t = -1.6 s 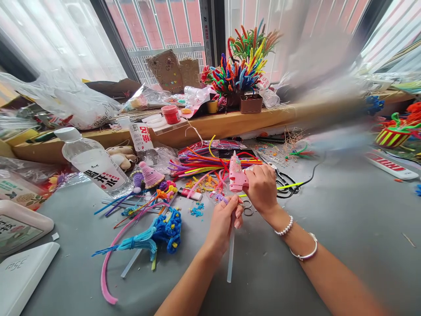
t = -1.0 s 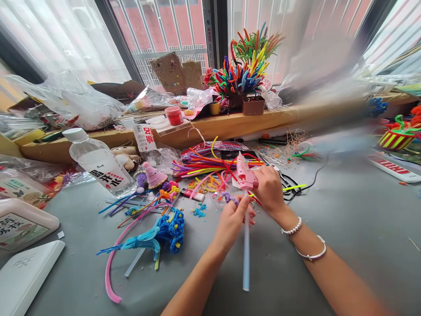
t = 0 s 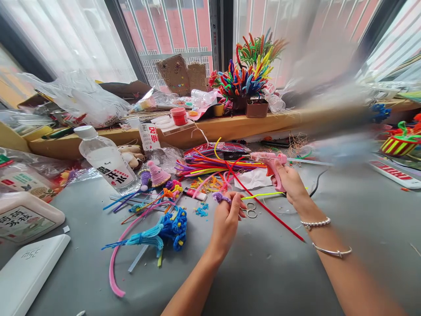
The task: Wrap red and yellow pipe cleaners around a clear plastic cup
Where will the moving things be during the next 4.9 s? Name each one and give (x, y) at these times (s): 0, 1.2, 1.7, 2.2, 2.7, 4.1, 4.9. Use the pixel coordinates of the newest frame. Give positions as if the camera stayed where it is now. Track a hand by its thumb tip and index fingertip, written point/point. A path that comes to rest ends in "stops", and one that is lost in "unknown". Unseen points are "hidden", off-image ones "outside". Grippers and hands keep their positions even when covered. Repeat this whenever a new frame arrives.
pink hot glue gun: (270, 161) (272, 159) (245, 172) (249, 172) (249, 173) (243, 175) (242, 174)
translucent glue stick: (309, 162) (307, 164) (281, 228) (252, 246) (249, 244) (236, 244) (235, 242)
small purple pipe cleaner piece: (220, 197) (223, 198) (232, 200) (239, 204) (237, 203) (226, 199) (226, 197)
left hand: (239, 194)/(244, 199) (242, 196)/(247, 202) (249, 196)/(264, 201) (259, 205)/(263, 212) (254, 202)/(262, 209) (244, 194)/(248, 206) (241, 190)/(246, 202)
right hand: (271, 161)/(272, 172) (260, 173)/(258, 169) (254, 179)/(248, 167) (257, 180)/(253, 171) (254, 180)/(253, 176) (246, 183)/(250, 181) (246, 183)/(250, 182)

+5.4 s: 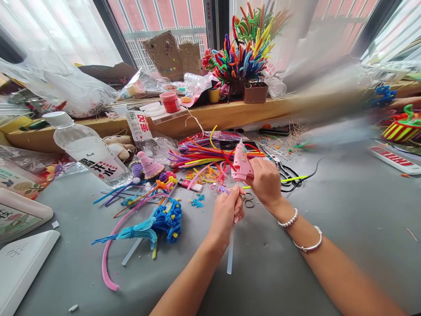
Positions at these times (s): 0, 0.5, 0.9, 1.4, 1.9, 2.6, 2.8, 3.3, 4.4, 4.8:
pink hot glue gun: (241, 162) (241, 162) (243, 163) (242, 164) (242, 163) (297, 142) (295, 143) (287, 150) stops
translucent glue stick: (232, 234) (231, 235) (231, 235) (232, 236) (238, 233) (343, 155) (339, 155) hidden hidden hidden
small purple pipe cleaner piece: (223, 190) (223, 190) (224, 190) (225, 190) (228, 190) (235, 192) (236, 192) stops
right hand: (243, 169)/(247, 166) (245, 168)/(248, 166) (248, 167)/(252, 165) (248, 165)/(252, 166) (249, 165)/(252, 168) (291, 143)/(288, 152) (286, 148)/(287, 160) (279, 157)/(288, 171) (281, 158)/(291, 173) (282, 162)/(291, 175)

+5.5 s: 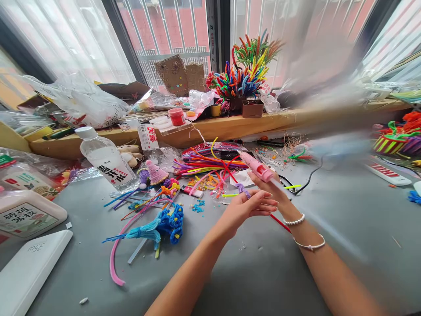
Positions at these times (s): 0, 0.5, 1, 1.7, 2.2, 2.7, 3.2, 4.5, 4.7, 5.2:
pink hot glue gun: (257, 167) (254, 165) (255, 166) (246, 170) (246, 170) (246, 171) (246, 172) (269, 157) (267, 160) (262, 161)
translucent glue stick: (322, 224) (245, 230) (246, 230) (240, 231) (239, 231) (240, 230) (240, 231) (318, 159) (314, 161) (304, 162)
small purple pipe cleaner piece: (243, 190) (237, 189) (238, 191) (231, 193) (230, 192) (230, 191) stops
left hand: (266, 192)/(272, 198) (256, 187)/(260, 193) (255, 188)/(261, 195) (248, 188)/(252, 196) (248, 188)/(251, 196) (249, 187)/(253, 195) (249, 187)/(253, 195) (246, 184)/(259, 190) stops
right hand: (250, 174)/(255, 175) (254, 173)/(255, 174) (253, 170)/(257, 172) (248, 176)/(252, 177) (248, 178)/(251, 178) (250, 177)/(252, 176) (251, 175)/(253, 177) (263, 162)/(267, 165) (257, 170)/(267, 165) (256, 175)/(255, 168)

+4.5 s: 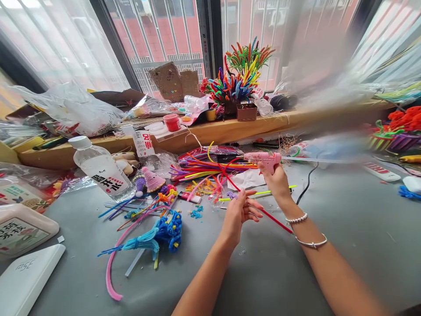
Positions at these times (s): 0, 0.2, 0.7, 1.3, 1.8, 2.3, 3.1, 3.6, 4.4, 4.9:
pink hot glue gun: (265, 160) (264, 162) (259, 164) (258, 164) (256, 165) (257, 167) (261, 165) (262, 165) (257, 167) (258, 166)
translucent glue stick: (312, 160) (309, 161) (299, 163) (295, 164) (298, 162) (296, 162) (300, 165) (303, 164) (297, 166) (298, 163)
left hand: (243, 188)/(257, 193) (243, 188)/(257, 194) (245, 189)/(258, 195) (245, 190)/(257, 195) (252, 195)/(259, 202) stops
right hand: (260, 165)/(264, 167) (254, 173)/(263, 168) (253, 178)/(252, 171) (251, 176)/(250, 170) (248, 177)/(251, 175) (246, 176)/(251, 177) (253, 175)/(257, 178) (251, 174)/(256, 180) (250, 179)/(245, 174) (248, 177)/(248, 176)

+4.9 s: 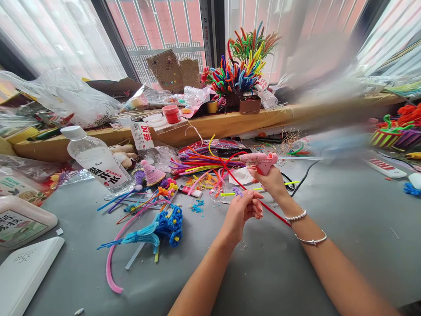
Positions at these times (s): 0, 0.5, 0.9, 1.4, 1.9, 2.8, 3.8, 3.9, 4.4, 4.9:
right hand: (250, 172)/(250, 171) (253, 175)/(247, 169) (250, 173)/(252, 173) (252, 171)/(248, 166) (252, 173)/(249, 171) (253, 172)/(254, 178) (255, 174)/(249, 170) stops

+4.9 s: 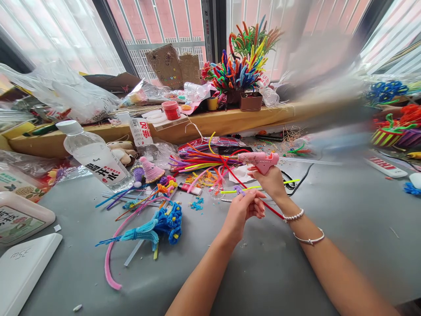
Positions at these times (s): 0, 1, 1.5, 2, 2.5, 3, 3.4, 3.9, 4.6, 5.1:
pink hot glue gun: (261, 161) (262, 160) (258, 161) (254, 161) (256, 159) (260, 161) (249, 166) (242, 167) (247, 167) (247, 165)
translucent glue stick: (308, 161) (309, 159) (304, 164) (315, 191) (282, 226) (249, 224) (246, 232) stops
small purple pipe cleaner piece: (239, 190) (239, 189) (240, 190) (248, 193) (249, 194) (242, 193) (234, 192) stops
left hand: (256, 188)/(265, 199) (256, 188)/(265, 199) (257, 189)/(266, 199) (268, 194)/(280, 199) (272, 198)/(278, 202) (260, 188)/(265, 199) (253, 186)/(257, 196) (246, 184)/(251, 192) (249, 185)/(255, 195) (250, 186)/(257, 194)
right hand: (252, 171)/(249, 169) (253, 171)/(250, 169) (249, 168)/(253, 173) (253, 167)/(254, 161) (261, 166)/(257, 155) (259, 165)/(260, 166) (252, 170)/(253, 169) (245, 175)/(246, 167) (252, 170)/(255, 170) (252, 170)/(255, 171)

